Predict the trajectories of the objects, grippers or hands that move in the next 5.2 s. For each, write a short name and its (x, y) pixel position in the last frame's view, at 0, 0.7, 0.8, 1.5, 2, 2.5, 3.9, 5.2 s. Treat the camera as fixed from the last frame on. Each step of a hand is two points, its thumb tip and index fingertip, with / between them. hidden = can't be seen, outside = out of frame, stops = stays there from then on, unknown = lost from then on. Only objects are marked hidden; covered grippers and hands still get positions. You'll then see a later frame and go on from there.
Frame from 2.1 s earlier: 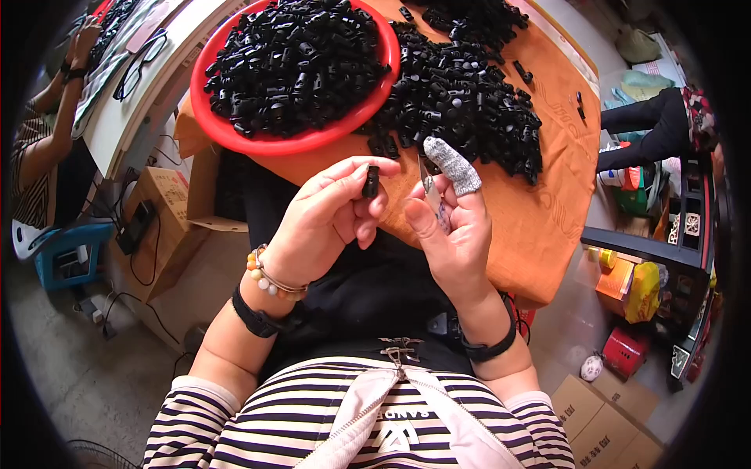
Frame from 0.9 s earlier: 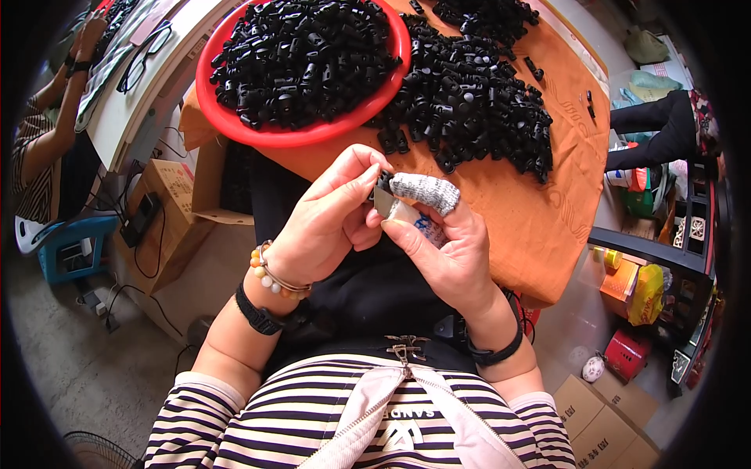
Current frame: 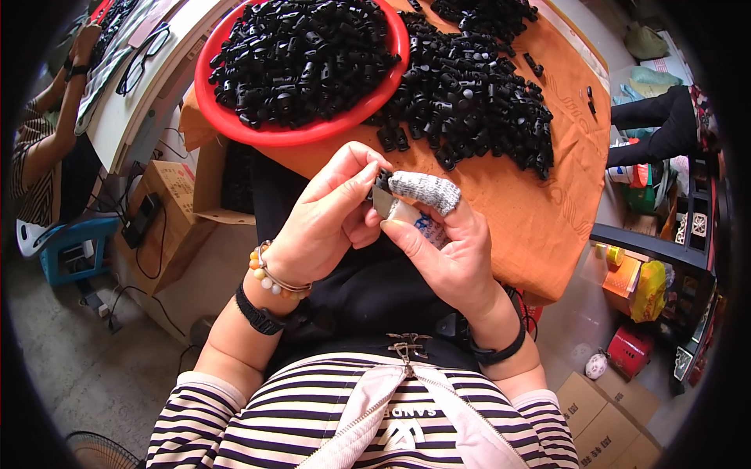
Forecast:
small knife with tape-wrapped handle: (404, 212) (406, 211) (406, 212) (405, 213) (407, 211) (403, 216) (429, 175) (450, 169)
left hand: (366, 165)/(384, 173) (369, 166)/(386, 176) (368, 165)/(385, 172) (367, 168)/(377, 170) (365, 169)/(375, 171) (366, 167)/(378, 173) (376, 175)/(394, 180) (397, 187)/(408, 178)
right hand: (393, 224)/(399, 185) (397, 225)/(400, 184) (395, 227)/(398, 186) (394, 226)/(397, 186) (396, 227)/(397, 186) (393, 230)/(397, 187) (410, 184)/(419, 137) (442, 171)/(458, 133)

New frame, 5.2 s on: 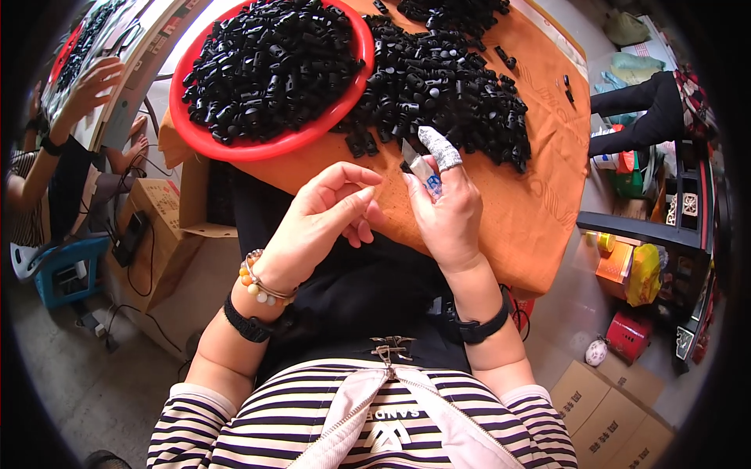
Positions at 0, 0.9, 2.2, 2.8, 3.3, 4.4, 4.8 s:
small knife with tape-wrapped handle: (422, 170) (420, 192) (390, 209) (388, 212) (386, 213) (392, 230) (386, 230)
small black plastic part: hidden (379, 211) (367, 178) (365, 181) (364, 183) (361, 192) (361, 195)
left hand: (367, 193)/(379, 183) (363, 200)/(367, 201) (349, 186)/(373, 164) stops
right hand: (415, 173)/(428, 134) (392, 199)/(406, 149) (382, 221)/(383, 186) (381, 223)/(379, 189) (380, 225)/(380, 188) (387, 243)/(384, 204) (382, 242)/(379, 198)

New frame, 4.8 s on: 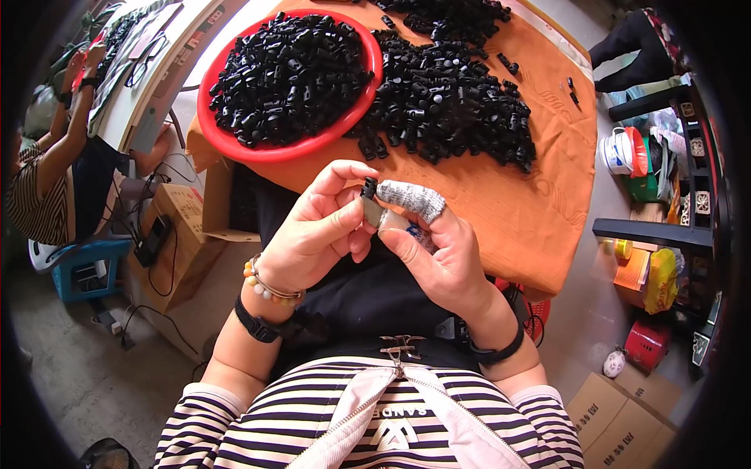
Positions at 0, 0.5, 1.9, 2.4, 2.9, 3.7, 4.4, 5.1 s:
small knife with tape-wrapped handle: (393, 222) (391, 212) (416, 188) (413, 192) (392, 213) (411, 183) (457, 174) (446, 169)
small black plastic part: (370, 189) (366, 184) (387, 208) (374, 193) (371, 184) (380, 200) hidden hidden
left hand: (356, 200)/(373, 172) (355, 196)/(371, 168) (376, 213)/(394, 191) (359, 199)/(381, 178) (353, 193)/(371, 168) (368, 209)/(384, 183) (230, 127)/(231, 92) (370, 191)/(384, 179)
right hand: (389, 233)/(387, 193) (387, 225)/(382, 190) (398, 204)/(408, 158) (409, 203)/(409, 168) (385, 226)/(385, 187) (404, 202)/(415, 152) (437, 179)/(457, 144) (430, 173)/(450, 136)

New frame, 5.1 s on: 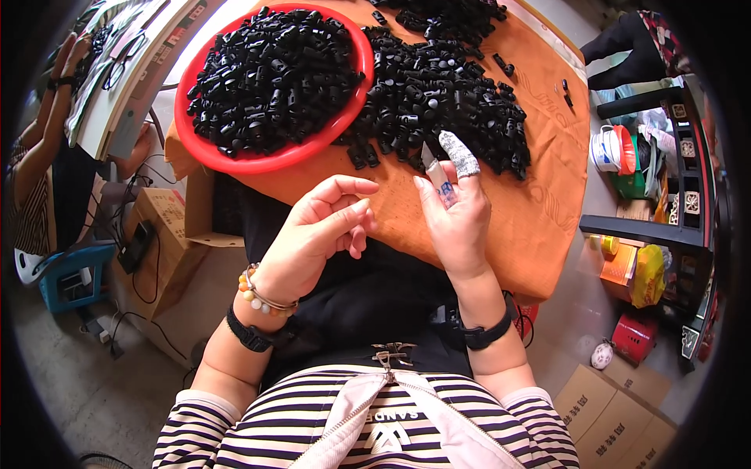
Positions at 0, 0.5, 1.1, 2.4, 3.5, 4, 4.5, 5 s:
small knife with tape-wrapped handle: (439, 177) (425, 176) (420, 200) (412, 214) (393, 222) (388, 227) stops
small black plastic part: hidden hidden (385, 199) (382, 205) (364, 205) stops
left hand: (361, 205)/(375, 189) (360, 201)/(373, 190) (366, 201)/(379, 188) (362, 207)/(379, 207) (347, 192)/(363, 188) (347, 194)/(362, 191) (350, 192)/(354, 196) (346, 193)/(354, 199)
right hand: (421, 181)/(444, 142) (416, 182)/(431, 143) (398, 209)/(418, 153) (389, 218)/(385, 190) (387, 229)/(391, 187) (381, 235)/(386, 194) (379, 236)/(383, 197) (377, 235)/(378, 201)

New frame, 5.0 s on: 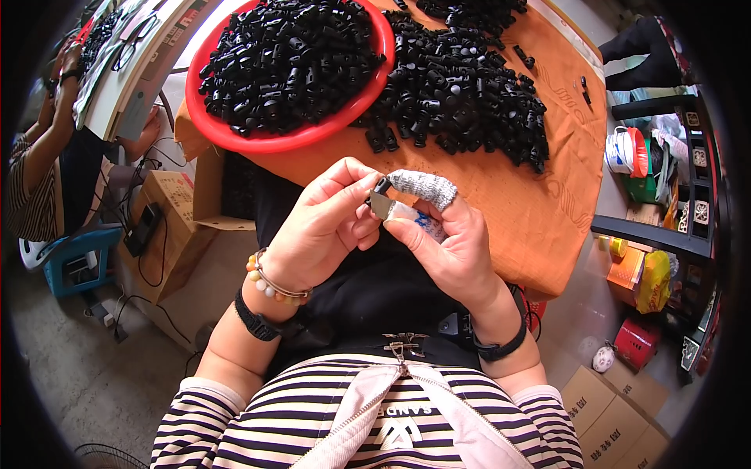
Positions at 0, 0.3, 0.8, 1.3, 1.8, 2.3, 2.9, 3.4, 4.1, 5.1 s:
small knife with tape-wrapped handle: (401, 212) (400, 211) (400, 213) (400, 213) (407, 205) (401, 212) (408, 202) (415, 180) (412, 191) (399, 211)
small black plastic part: (380, 188) (378, 188) (379, 187) (379, 187) (373, 194) (376, 187) (372, 192) (385, 202) (377, 189) (381, 186)
left hand: (365, 176)/(373, 182) (363, 176)/(371, 182) (366, 177)/(372, 182) (363, 174)/(371, 180) (366, 176)/(372, 181) (364, 174)/(370, 180) (362, 176)/(370, 182) (378, 185)/(383, 190) (362, 178)/(372, 182) (363, 177)/(372, 180)
right hand: (396, 220)/(398, 185) (397, 219)/(396, 186) (393, 223)/(399, 182) (394, 222)/(397, 182) (400, 215)/(401, 183) (394, 221)/(397, 183) (398, 215)/(398, 184) (392, 189)/(409, 143) (408, 200)/(414, 158) (392, 220)/(396, 178)

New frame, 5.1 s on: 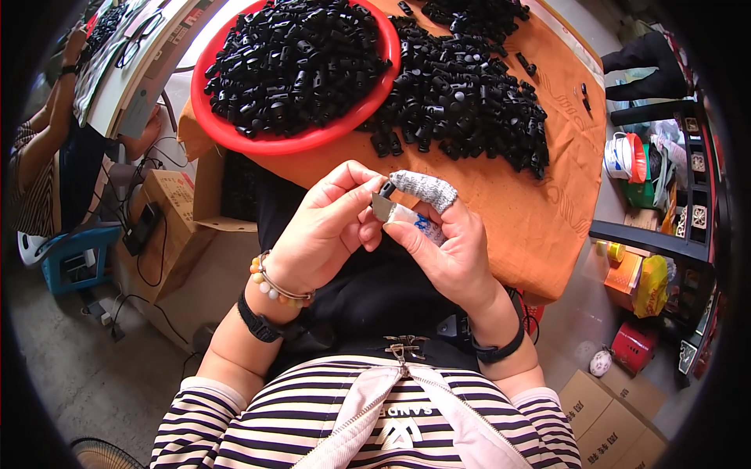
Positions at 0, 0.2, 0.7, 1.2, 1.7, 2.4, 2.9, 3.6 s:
small knife with tape-wrapped handle: (404, 215) (403, 214) (419, 188) (438, 178) (456, 176) (459, 161) (431, 202) (437, 194)
small black plastic part: (386, 190) (385, 190) (385, 196) (345, 163) hidden hidden hidden hidden
small black plastic part: hidden hidden hidden hidden hidden (439, 160) (403, 203) (404, 211)
left hand: (369, 181)/(378, 184) (369, 179)/(378, 182) (374, 180)/(380, 183) (328, 154)/(343, 151) (254, 128)/(262, 95) (388, 194)/(399, 186) (381, 179)/(411, 192) (390, 196)/(409, 196)
right hand: (396, 224)/(401, 182) (397, 222)/(400, 185) (416, 198)/(421, 160) (423, 186)/(430, 151) (443, 179)/(450, 150) (445, 165)/(461, 130) (415, 210)/(427, 150) (414, 203)/(429, 154)

